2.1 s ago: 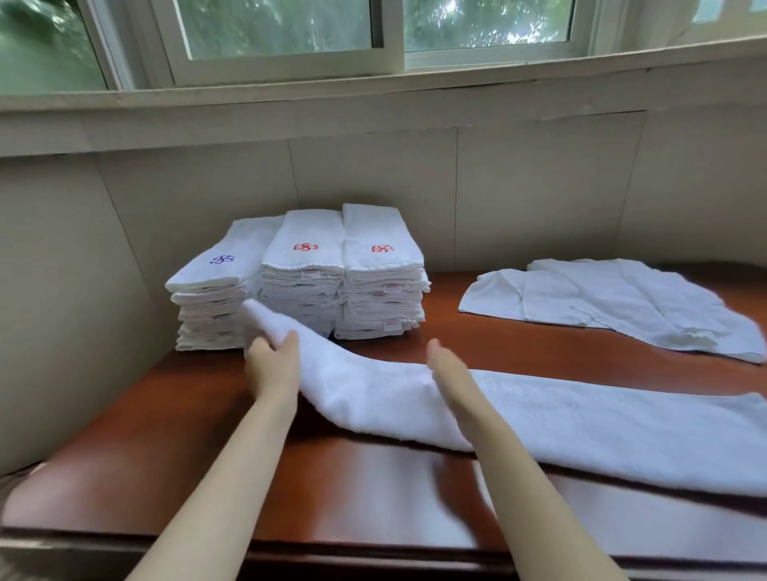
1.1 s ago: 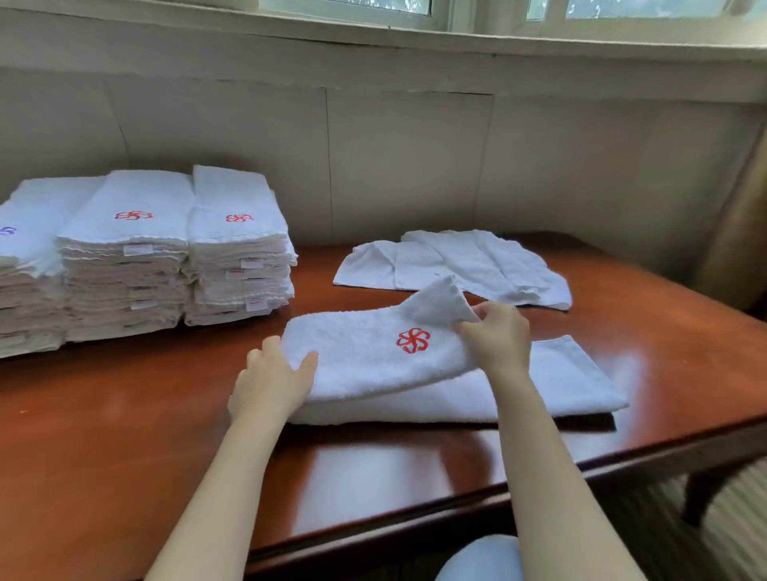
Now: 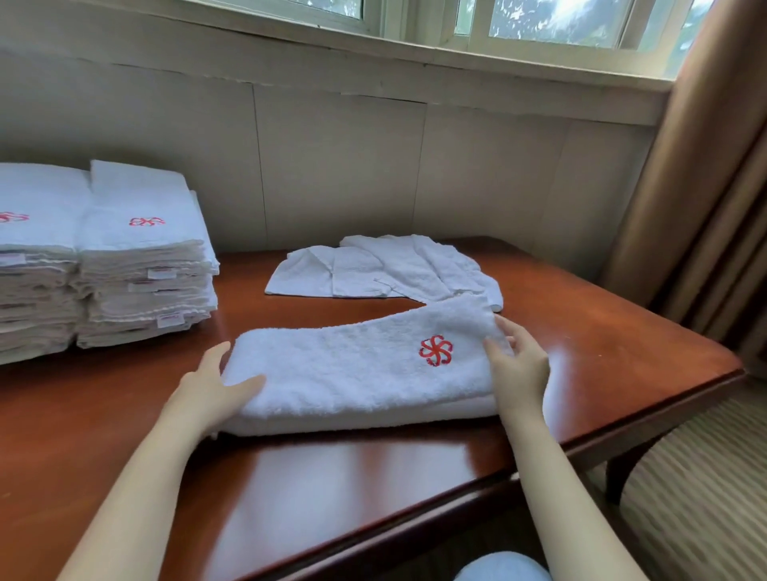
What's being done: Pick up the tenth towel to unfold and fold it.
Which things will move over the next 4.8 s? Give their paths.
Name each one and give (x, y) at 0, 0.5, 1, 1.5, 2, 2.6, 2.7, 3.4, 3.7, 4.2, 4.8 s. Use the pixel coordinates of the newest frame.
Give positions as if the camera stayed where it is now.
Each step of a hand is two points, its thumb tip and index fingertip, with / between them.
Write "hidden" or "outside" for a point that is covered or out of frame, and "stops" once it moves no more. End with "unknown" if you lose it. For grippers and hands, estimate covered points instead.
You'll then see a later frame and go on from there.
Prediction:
white towel with red flower logo: (366, 374) (364, 384) (307, 380) (334, 421) (320, 441) (270, 454) (225, 455) outside outside outside outside
left hand: (265, 373)/(228, 339) (271, 392)/(263, 343) (167, 363)/(109, 348) (273, 384)/(285, 382) (258, 398)/(245, 353) (218, 420)/(242, 371) (169, 421)/(195, 359) outside outside outside outside
right hand: (487, 340)/(493, 317) (492, 366)/(480, 365) (395, 367)/(400, 335) (365, 378)/(401, 406) (335, 359)/(347, 342) (304, 382)/(297, 347) (264, 378)/(263, 333) outside outside outside outside

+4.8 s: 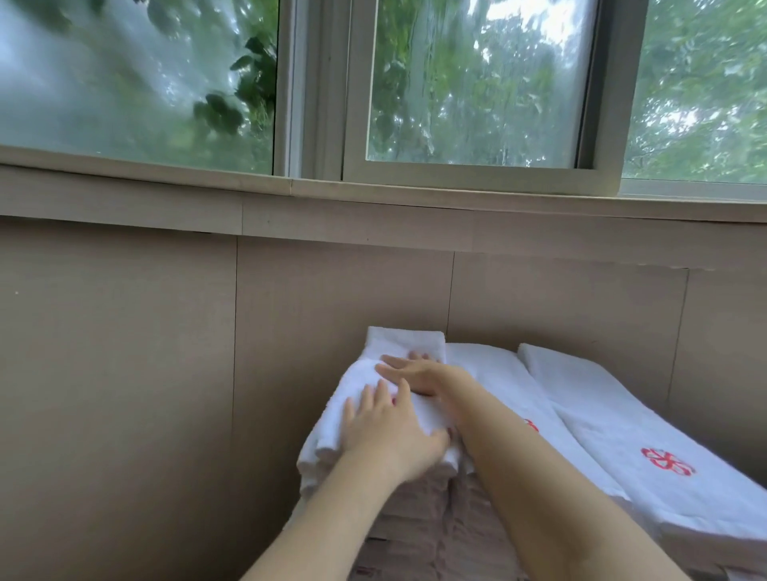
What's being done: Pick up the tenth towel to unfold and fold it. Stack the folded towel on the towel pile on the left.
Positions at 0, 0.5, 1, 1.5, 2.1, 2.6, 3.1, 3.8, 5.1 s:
white towel with red flower logo: (383, 386) (393, 393) (417, 394) stops
left hand: (439, 416)/(406, 368) (442, 443)/(428, 404) (399, 576)/(405, 534) outside outside outside outside outside outside
right hand: (377, 370)/(384, 357) (384, 376)/(388, 369) outside outside outside unknown

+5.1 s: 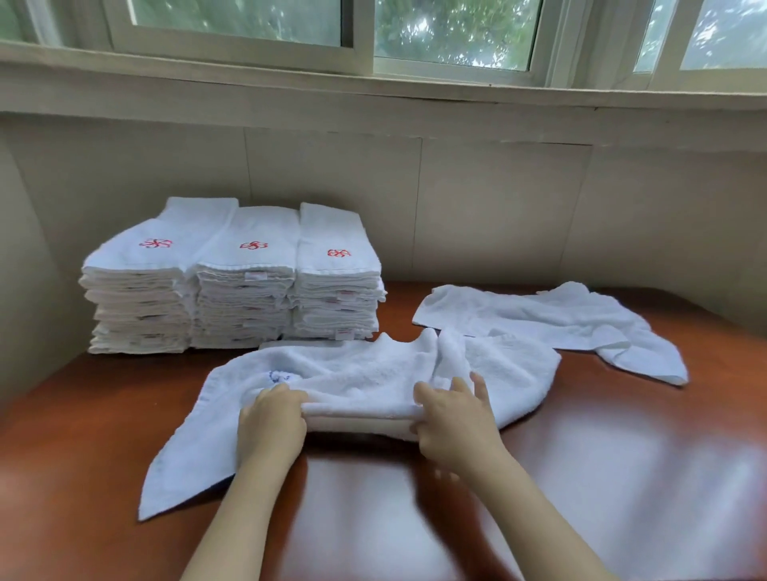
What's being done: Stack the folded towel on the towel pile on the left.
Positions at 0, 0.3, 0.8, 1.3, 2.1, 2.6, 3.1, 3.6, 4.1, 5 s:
white towel with blue flower logo: (360, 383) (370, 414) (378, 390) (381, 394) (355, 439) (376, 484) (365, 476) (367, 474) (356, 455) (359, 444)
left hand: (280, 417)/(306, 416) (282, 403)/(292, 404) (252, 389)/(268, 368) (220, 374)/(227, 355) (274, 285)/(239, 241) (298, 412)/(283, 390) outside (297, 397)/(291, 375) (265, 362)/(273, 349) (204, 364)/(194, 372)
right hand: (420, 420)/(421, 407) (362, 504)/(406, 503) (508, 395)/(509, 376) (515, 374)/(500, 365) (494, 287)/(516, 250) (419, 409)/(423, 387) (417, 377)/(420, 361) (414, 378)/(416, 360) (431, 348)/(430, 345) (452, 339)/(455, 338)

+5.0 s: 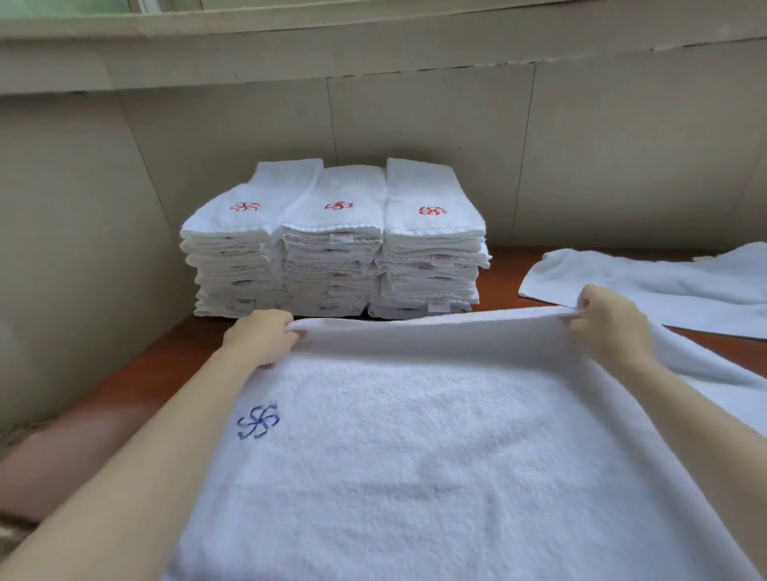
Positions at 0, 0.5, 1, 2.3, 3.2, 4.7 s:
white towel with blue flower logo: (461, 437) (480, 481) (493, 492) (513, 475) (527, 462) (487, 446)
left hand: (293, 332)/(283, 340) (164, 416)/(176, 400) (125, 454)/(156, 457) (693, 464)/outside (702, 469)/outside (277, 336)/(259, 349)
right hand: (580, 316)/(586, 316) (617, 402)/(622, 389) (649, 434)/(634, 426) outside outside (480, 379)/(483, 360)

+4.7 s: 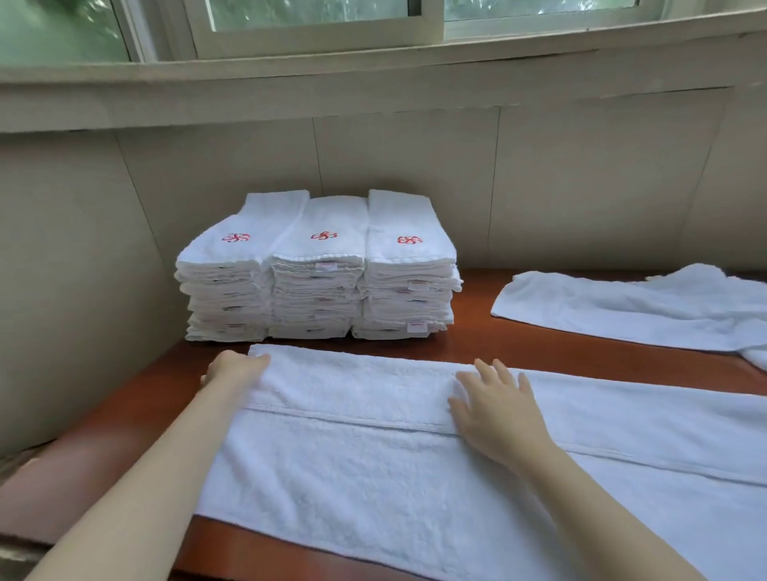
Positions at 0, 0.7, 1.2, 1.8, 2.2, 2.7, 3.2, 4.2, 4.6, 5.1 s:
white towel with blue flower logo: (461, 455) (456, 453) (467, 462) (469, 445) (463, 405) (471, 413) (448, 415) (469, 420) (476, 419) (490, 422)
left hand: (266, 358)/(249, 371) (297, 364)/(297, 347) (243, 573)/(273, 482) (168, 399)/(189, 395) (227, 369)/(228, 374) (214, 381)/(227, 378) (432, 379)/(433, 372) (435, 413)/(430, 380) (237, 382)/(212, 372) (309, 391)/(294, 393)
right hand: (452, 393)/(456, 375) (403, 430)/(404, 389) (414, 523)/(357, 486) (501, 414)/(465, 414) (464, 362)/(482, 374) (496, 361)/(523, 384) (600, 385)/(621, 389) (495, 405)/(496, 378) (508, 398)/(512, 376) (413, 412)/(403, 407)

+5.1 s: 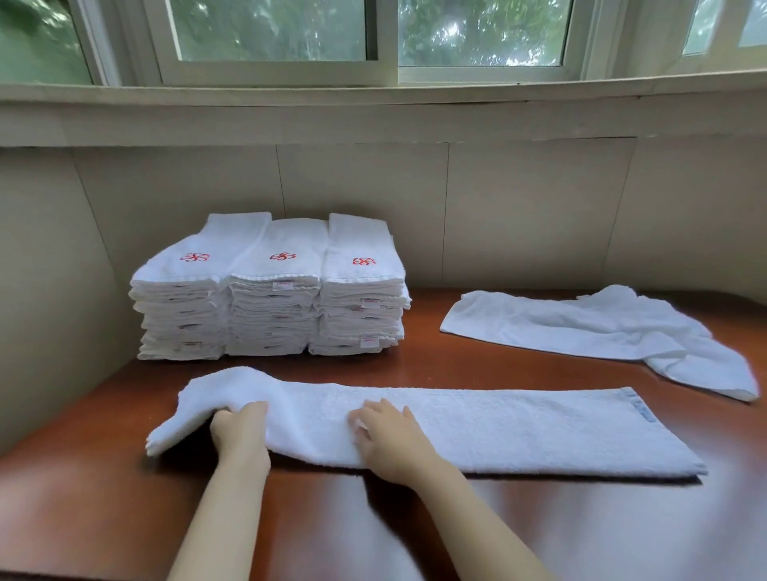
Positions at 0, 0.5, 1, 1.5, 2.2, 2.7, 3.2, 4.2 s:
white towel with blue flower logo: (431, 428) (490, 425) (507, 400) (535, 416) (518, 428) (482, 422) (471, 461) (390, 461)
left hand: (262, 405)/(248, 408) (384, 420)/(417, 382) (405, 408)/(405, 379) (447, 404)/(405, 394) (439, 407)/(395, 410) (384, 392)/(355, 387) (411, 417)/(394, 373) (355, 418)/(360, 371)
right hand: (360, 420)/(353, 417) (509, 347)/(481, 376) (612, 349)/(614, 335) (649, 379)/(664, 356) (635, 421)/(650, 415) (501, 401)/(506, 385) (498, 422)/(503, 408) (418, 430)/(397, 372)

